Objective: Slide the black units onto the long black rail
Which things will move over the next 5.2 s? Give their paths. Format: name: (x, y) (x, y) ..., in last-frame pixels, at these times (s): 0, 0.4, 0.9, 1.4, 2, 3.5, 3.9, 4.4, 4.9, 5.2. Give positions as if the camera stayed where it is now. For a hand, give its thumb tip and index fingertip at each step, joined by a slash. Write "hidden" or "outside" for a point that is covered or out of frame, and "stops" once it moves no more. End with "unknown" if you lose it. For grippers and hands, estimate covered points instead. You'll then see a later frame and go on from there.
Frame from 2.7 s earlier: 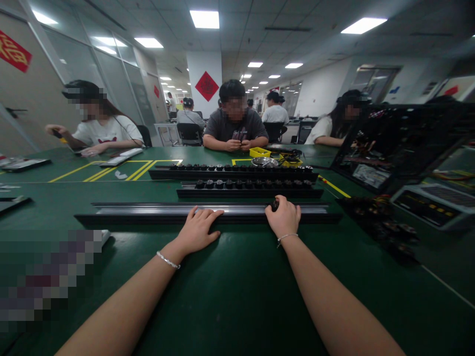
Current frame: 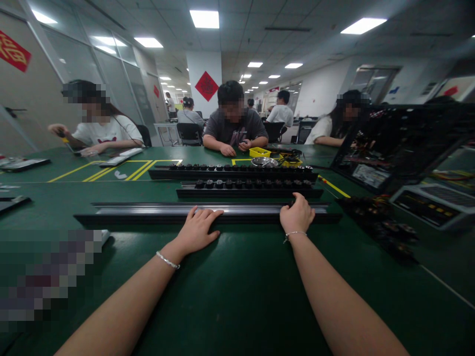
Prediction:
black socket unit: (292, 204) (295, 204) (300, 204) (303, 204) (306, 205) (319, 207) (324, 208) (331, 208) (335, 208) (338, 208)
right hand: (288, 208)/(293, 194) (292, 208)/(296, 194) (295, 207)/(300, 195) (298, 208)/(303, 195) (299, 207)/(310, 199) (310, 205)/(319, 202) (315, 206)/(324, 203) (321, 206)/(333, 203) (325, 207)/(336, 205) (329, 206)/(339, 205)

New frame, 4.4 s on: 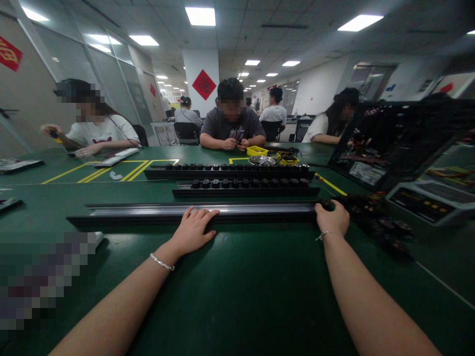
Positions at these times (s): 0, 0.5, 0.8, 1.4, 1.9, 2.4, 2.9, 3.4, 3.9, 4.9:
long black rail: (204, 214) (204, 214) (204, 214) (204, 214) (204, 214) (204, 214) (196, 205) (194, 205) (200, 198) (207, 192)
shorter black rail filled with socket units: (246, 189) (246, 189) (246, 189) (246, 189) (246, 189) (246, 189) (241, 189) (236, 183) (219, 175) (199, 214)
black socket unit: (328, 206) (332, 206) (335, 206) (343, 208) (408, 222) hidden hidden hidden hidden hidden
left hand: (213, 231)/(218, 211) (213, 231)/(218, 211) (213, 231)/(218, 212) (213, 229)/(218, 212) (210, 228)/(216, 211) (212, 228)/(215, 212) (212, 225)/(216, 208) (228, 229)/(227, 207) (231, 220)/(229, 199) (249, 291)/(243, 256)
right hand: (318, 204)/(330, 201) (321, 205)/(333, 202) (325, 204)/(336, 202) (335, 204)/(344, 205) (391, 219)/(411, 212) (408, 233)/(413, 222) (237, 191)/(236, 174) (235, 191)/(232, 176) (224, 185)/(219, 166) (196, 228)/(194, 210)

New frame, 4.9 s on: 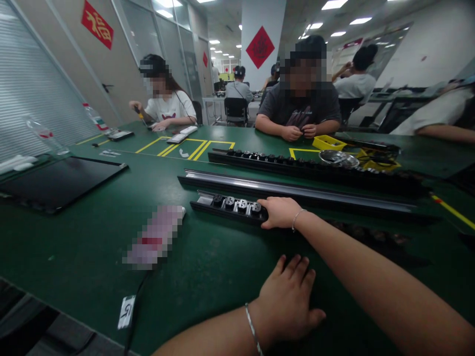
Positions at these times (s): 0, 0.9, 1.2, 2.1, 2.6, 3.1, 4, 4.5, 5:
black socket unit: hidden (393, 240) (392, 242) (367, 231) (342, 227) (337, 224) (335, 223) (340, 225) (344, 225)
black socket unit: hidden (387, 236) (396, 237) (331, 218) stops
black socket unit: hidden (371, 232) (376, 233) (313, 214) stops
left hand: (333, 320)/(317, 273) (290, 229)/(294, 211) (286, 227)/(287, 212) (305, 263)/(316, 243) (304, 263)/(316, 244) (303, 256)/(311, 237) (300, 255)/(306, 240) unknown
right hand: (262, 226)/(257, 205) (414, 238)/(405, 234) (405, 239)/(399, 234) (370, 237)/(371, 229) (345, 242)/(345, 221) (342, 240)/(343, 214) (330, 225)/(332, 216) (334, 224)/(337, 217) (336, 224)/(341, 216)

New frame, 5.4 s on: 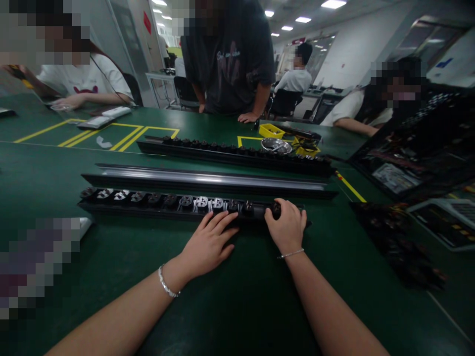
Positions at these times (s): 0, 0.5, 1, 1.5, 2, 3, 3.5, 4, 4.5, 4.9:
black socket unit: (276, 210) (281, 210) (287, 211) (292, 211) (299, 209) (347, 214) hidden hidden hidden hidden
right hand: (269, 209)/(274, 201) (274, 210)/(278, 200) (281, 210)/(285, 201) (287, 211)/(291, 201) (294, 210)/(300, 200) (337, 213)/(346, 205) unknown

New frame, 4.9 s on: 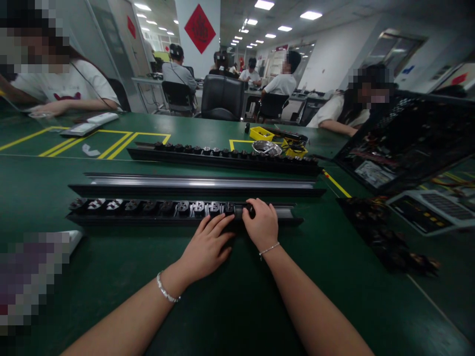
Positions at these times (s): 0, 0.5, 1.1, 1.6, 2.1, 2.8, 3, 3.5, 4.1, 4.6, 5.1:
black socket unit: (250, 210) (262, 210) (267, 210) (271, 209) (280, 207) (289, 208) (292, 208) (297, 207) (327, 206) (338, 203) hidden
right hand: (246, 209)/(245, 202) (258, 209)/(257, 202) (263, 209)/(261, 203) (266, 209)/(266, 204) (274, 209)/(281, 200) (282, 209)/(292, 201) (284, 209)/(293, 200) (289, 209)/(294, 201) (318, 206)/(329, 199) (334, 205)/(338, 200) (319, 200)/(317, 193)

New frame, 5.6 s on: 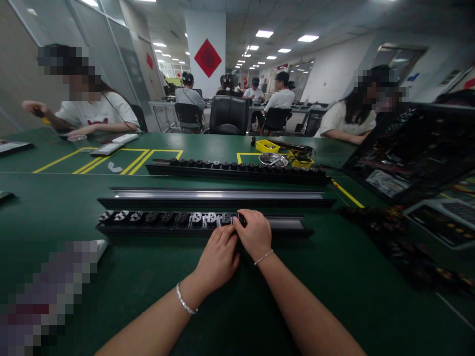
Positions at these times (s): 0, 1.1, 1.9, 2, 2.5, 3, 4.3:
black socket unit: (241, 219) (243, 219) (252, 220) (253, 219) (261, 218) (265, 219) (277, 220)
right hand: (235, 217)/(237, 213) (238, 219)/(238, 214) (249, 219)/(248, 214) (248, 219)/(249, 214) (254, 219)/(262, 212) (259, 219)/(267, 216) (270, 220)/(278, 222)

